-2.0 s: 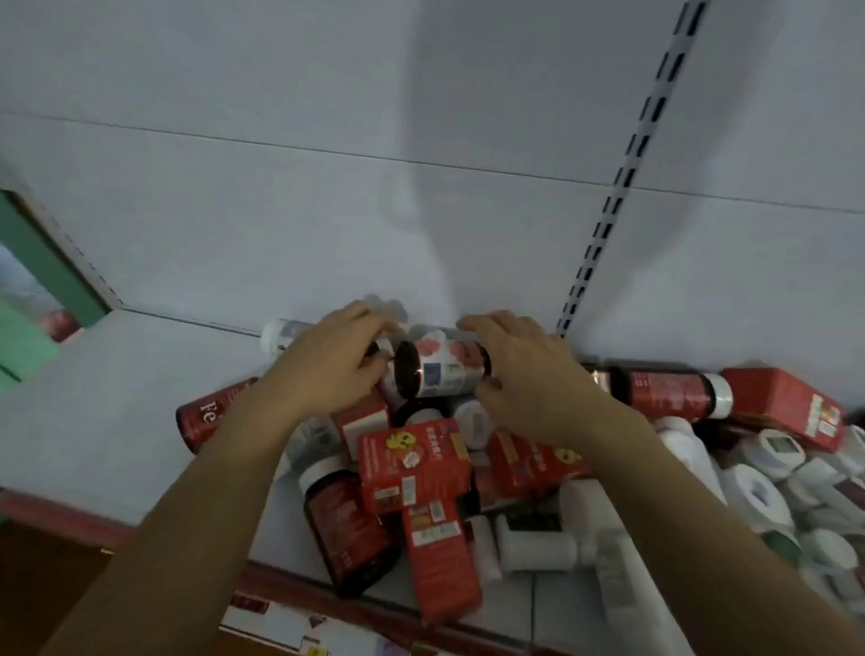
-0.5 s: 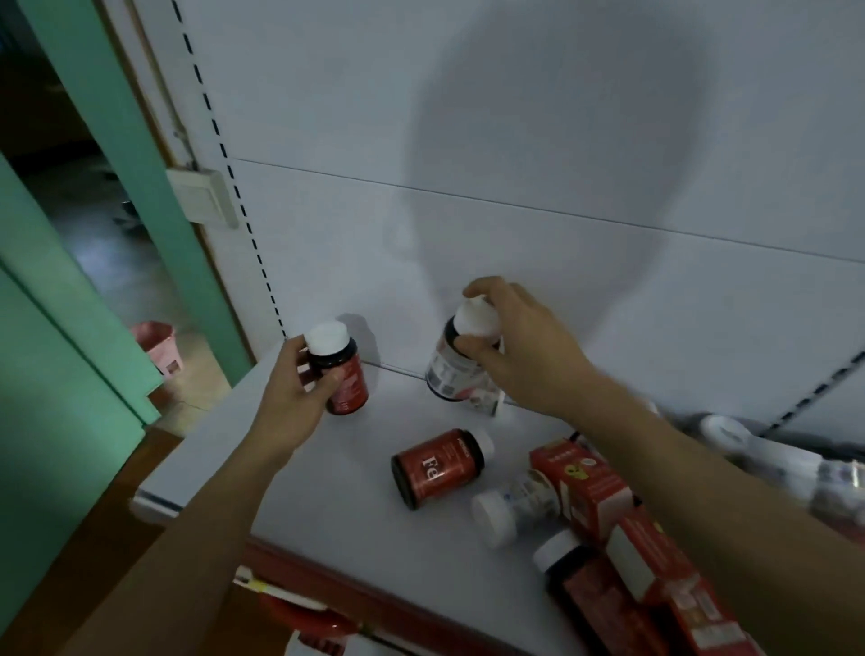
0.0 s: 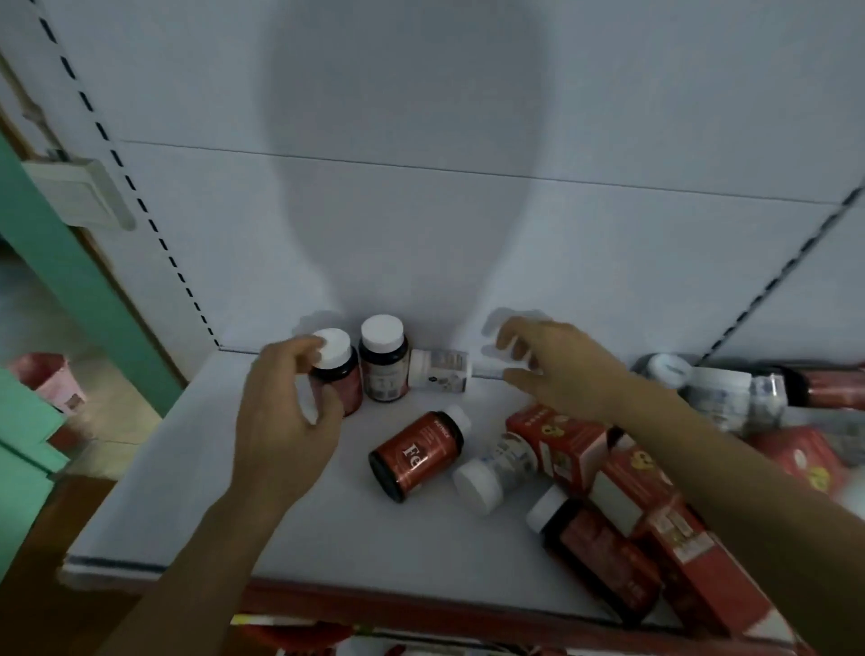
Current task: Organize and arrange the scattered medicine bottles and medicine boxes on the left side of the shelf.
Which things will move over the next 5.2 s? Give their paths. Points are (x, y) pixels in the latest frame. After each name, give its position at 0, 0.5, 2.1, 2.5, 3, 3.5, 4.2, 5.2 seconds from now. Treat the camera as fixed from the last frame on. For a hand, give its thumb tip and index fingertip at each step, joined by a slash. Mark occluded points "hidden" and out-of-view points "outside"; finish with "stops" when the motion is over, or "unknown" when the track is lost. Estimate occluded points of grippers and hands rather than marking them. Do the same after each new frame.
dark bottle with red Fe label: (419, 453) (449, 430) (349, 408) stops
dark bottle with pink and white label: hidden (575, 398) (440, 407) stops
red medicine box: (557, 442) (557, 442) (540, 431) (498, 362) (506, 356) stops
red medicine box: (632, 487) (632, 487) (630, 461) (583, 397) (537, 401) stops
white bottle with sticker on cap: (441, 369) (441, 369) hidden hidden (462, 369) (493, 346) (555, 302) (584, 401)
small slim white bottle: hidden hidden (587, 377) (587, 377) (587, 377) (649, 357) (747, 325) hidden
left hand: (329, 384)/(321, 341) (482, 415)/(465, 391) (524, 435)/(554, 400) (497, 366)/(516, 314) (458, 348)/(438, 356) (450, 393)/(436, 375) (592, 305)/(566, 269) (616, 430)/(612, 361)
right hand: (504, 373)/(497, 344) (595, 417)/(591, 398) (680, 481)/(627, 419) (606, 401)/(583, 340) (586, 335)/(578, 342) (556, 384)/(553, 379) (713, 341)/(721, 329) (771, 380)/(754, 337)

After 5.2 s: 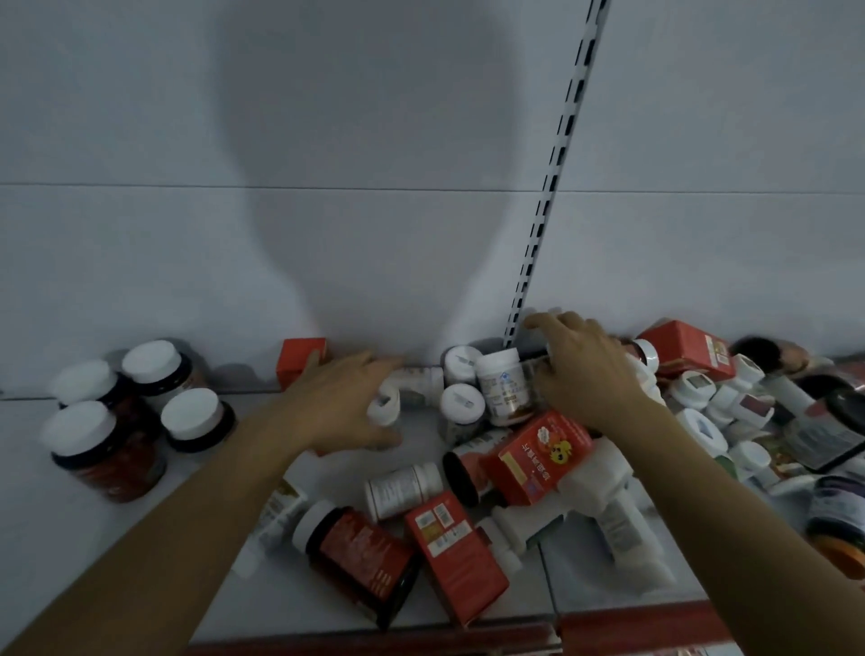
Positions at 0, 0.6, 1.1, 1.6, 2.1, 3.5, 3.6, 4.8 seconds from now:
dark bottle with red Fe label: (358, 559) (358, 559) (357, 556) (86, 514) outside (22, 440) stops
red medicine box: (538, 456) (549, 439) (487, 383) (321, 385) (96, 425) (150, 460) stops
red medicine box: (456, 556) (456, 556) (456, 556) (456, 556) (456, 556) (467, 568) (468, 568) outside
dark bottle with pink and white label: (476, 469) (476, 469) (476, 469) (476, 469) hidden (489, 445) (489, 446) (113, 543)
left hand: (400, 431)/(406, 360) (453, 524)/(457, 471) (308, 566)/(364, 503) (22, 503)/(28, 442) outside (415, 542)/(488, 514) (425, 532)/(501, 509) outside
right hand: (541, 361)/(529, 321) (546, 470)/(516, 408) (489, 363)/(492, 336) (336, 380)/(335, 348) (83, 440)/(60, 374) (529, 458)/(493, 402) (526, 457)/(484, 403) (85, 541)/(71, 495)

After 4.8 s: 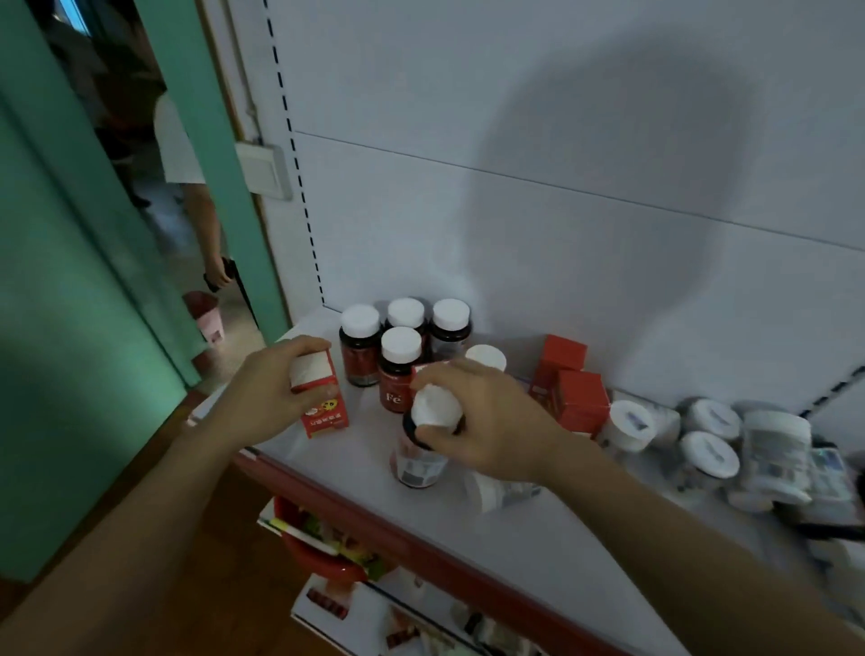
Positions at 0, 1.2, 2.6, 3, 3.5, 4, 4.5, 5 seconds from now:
dark bottle with red Fe label: (361, 345) (361, 345) (365, 323) stops
red medicine box: (426, 369) (477, 319) (452, 390) stops
red medicine box: (318, 392) hidden (340, 373) stops
dark bottle with pink and white label: (426, 440) (370, 406) (375, 399) stops
white bottle with gold-trimmed label: (500, 490) (500, 490) (500, 490) (500, 490) (520, 482) (476, 472) (432, 434) (438, 427)
white bottle with sticker on cap: (627, 429) (627, 429) (627, 429) (627, 429) (627, 429) (627, 429) (627, 429) (684, 452)
white bottle with sticker on cap: (704, 464) hidden hidden (701, 460) (720, 452) (646, 454) (538, 439) (570, 435)
left hand: (335, 390)/(331, 346) (367, 389)/(366, 379) (371, 326)/(396, 312) (590, 434)/(595, 428) (563, 463)/(560, 440) (491, 486)/(473, 456) (441, 462)/(432, 405) (630, 395)/(645, 382)
right hand: (421, 429)/(416, 391) (459, 290)/(475, 269) (624, 380)/(619, 365) (718, 501)/(710, 446) (674, 464)/(710, 437) (588, 454)/(618, 439) (523, 457)/(527, 391) (653, 452)/(692, 414)

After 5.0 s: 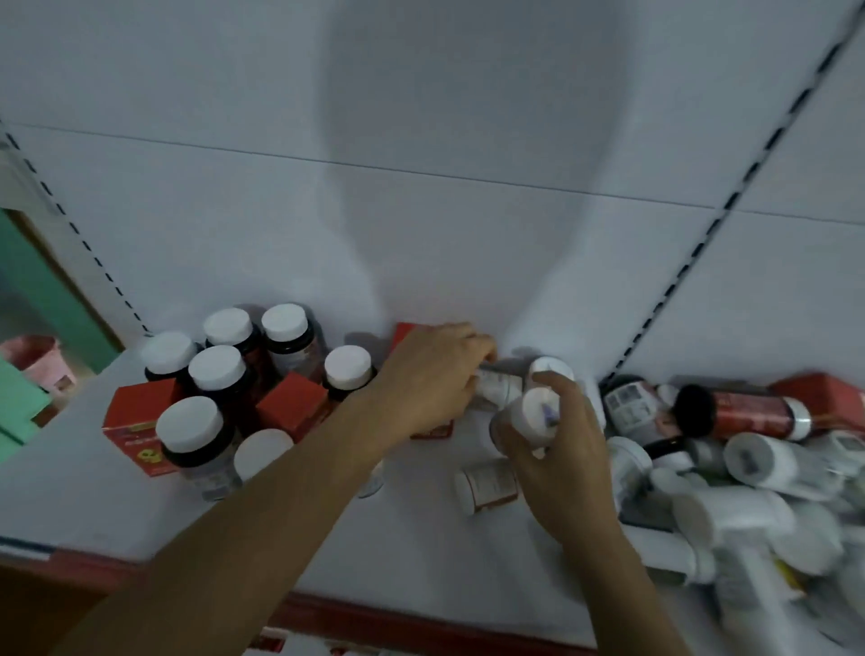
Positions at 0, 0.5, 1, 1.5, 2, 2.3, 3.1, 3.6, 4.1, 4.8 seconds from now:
white bottle with gold-trimmed label: (264, 457) (264, 457) (264, 457) (264, 457) (264, 457) (264, 457) (264, 457) (264, 457) (277, 469) (430, 451)
white bottle with sticker on cap: (527, 419) (578, 431) (456, 434) (523, 381) stops
white bottle with plain cap: (495, 388) (515, 353) (341, 435) (460, 429) (477, 434) (507, 432) (519, 422) stops
white bottle with sticker on cap: (369, 479) (369, 479) (369, 479) (369, 479) (369, 479) (369, 479) (442, 468) (485, 449) stops
small white bottle with brown label: (488, 486) (488, 486) (488, 486) (488, 486) (565, 470) (564, 452) stops
white bottle with sticker on cap: (550, 373) (550, 373) (550, 373) (550, 373) (550, 373) (550, 373) (578, 339) (612, 377) (558, 373) (553, 376)
left hand: (475, 373)/(488, 357) (512, 373)/(516, 330) (363, 463)/(354, 380) (460, 448)/(474, 389) (483, 451)/(489, 392) (513, 463)/(511, 394) (446, 487)/(456, 418) (427, 416)/(424, 395) (296, 467)/(286, 425) (439, 458)/(438, 423)
right hand: (503, 425)/(531, 380) (553, 431)/(600, 399) (447, 453)/(456, 415) (548, 419)/(555, 392) (554, 477)/(561, 437) (556, 445)/(552, 414) (584, 360)/(613, 347) (586, 390)/(621, 350) (541, 393)/(550, 349) (470, 466)/(483, 379)

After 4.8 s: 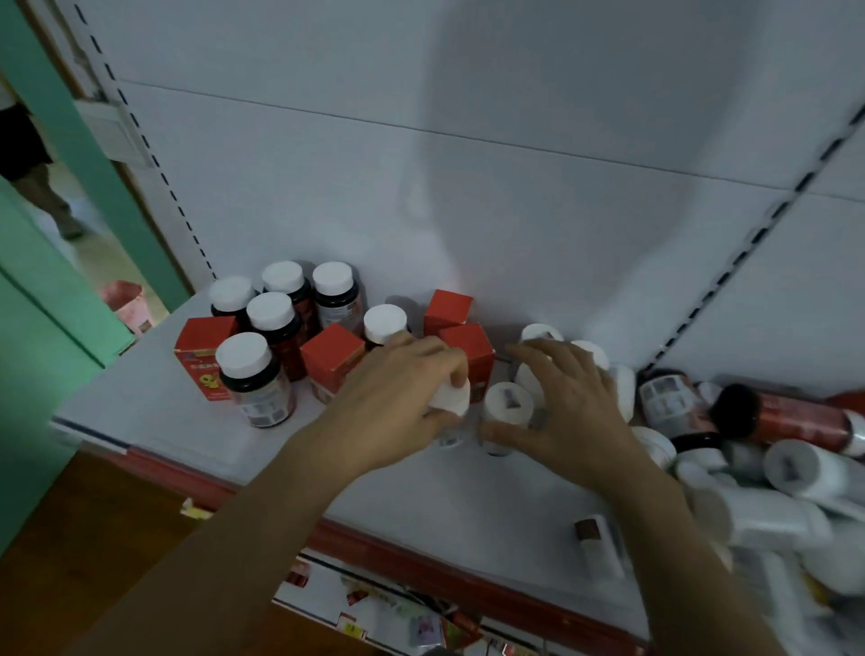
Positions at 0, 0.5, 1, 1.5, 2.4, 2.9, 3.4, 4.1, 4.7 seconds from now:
red medicine box: (469, 354) (474, 357) (456, 369) (427, 385) (441, 368) (424, 345) stops
white bottle with gold-trimmed label: (449, 406) (469, 406) (487, 389) (504, 361) stops
white bottle with plain cap: (530, 383) (530, 383) (544, 378) (555, 375) stops
white bottle with sticker on cap: (506, 415) (517, 423) (523, 423) stops
dark bottle with red Fe label: (788, 419) (788, 419) (788, 419) (788, 419) (624, 357) (390, 404) (394, 383) stops
dark bottle with pink and white label: (676, 410) (676, 410) (676, 410) (676, 410) (676, 410) (676, 410) (676, 410) (684, 409) (684, 378)
left hand: (457, 415)/(459, 381) (472, 351)/(492, 337) (436, 367)/(489, 356) (485, 369)/(497, 341) (460, 337)/(461, 313) (317, 347)/(324, 325) (418, 314)/(428, 291) (616, 403)/(605, 371) (679, 419)/(673, 338)
right hand: (486, 425)/(510, 350) (491, 436)/(520, 371) (480, 402)/(508, 378) (552, 363)/(564, 347) (685, 338)/(674, 360) (375, 401)/(377, 353) (542, 388)/(549, 360) (678, 436)/(718, 417) (847, 364)/(803, 350)

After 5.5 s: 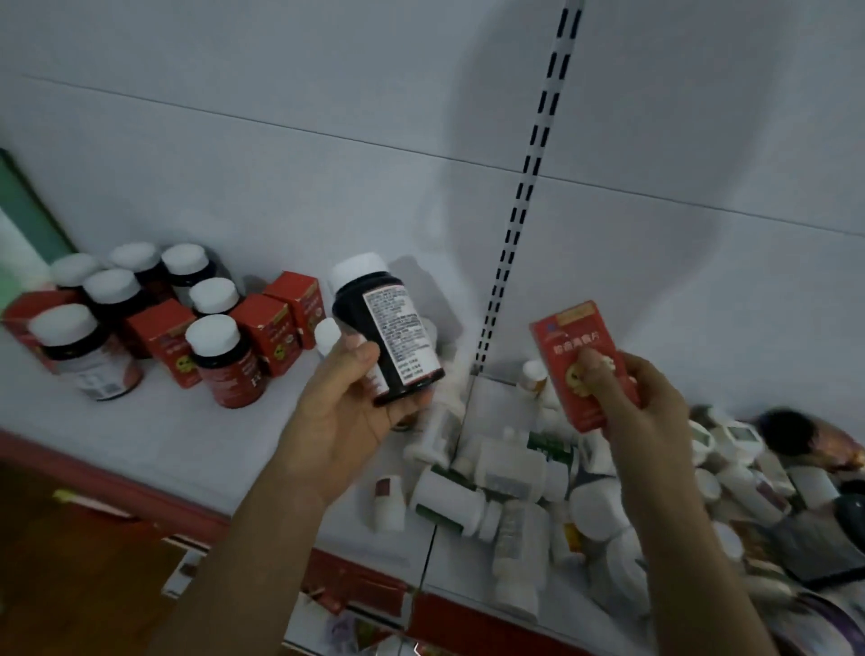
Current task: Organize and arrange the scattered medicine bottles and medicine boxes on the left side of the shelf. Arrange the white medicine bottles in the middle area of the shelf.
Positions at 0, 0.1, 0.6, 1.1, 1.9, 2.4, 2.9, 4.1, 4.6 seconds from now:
dark bottle with pink and white label: (385, 331) (325, 336) (42, 383) (106, 373) hidden hidden hidden hidden (153, 383)
red medicine box: (584, 365) (500, 373) (213, 377) (224, 366) (244, 364) stops
dark bottle with pink and white label: (824, 538) (824, 538) (824, 538) (824, 538) (824, 538) (856, 531) outside outside (613, 341)
dark bottle with red Fe label: hidden hidden hidden hidden outside outside outside outside (369, 251)
left hand: (389, 348)/(405, 316) (332, 353)/(346, 312) (85, 401)/(4, 357) (126, 385)/(72, 339) (516, 367)/(533, 334) (658, 396)/(672, 379) (783, 410)/(776, 384) outside/(848, 418) (405, 311)/(380, 250)
right hand: (591, 360)/(594, 348) (505, 364)/(515, 355) (212, 393)/(225, 324) (235, 376)/(235, 326) (694, 450)/(717, 426) (797, 551)/(808, 480) outside outside (568, 336)/(606, 305)

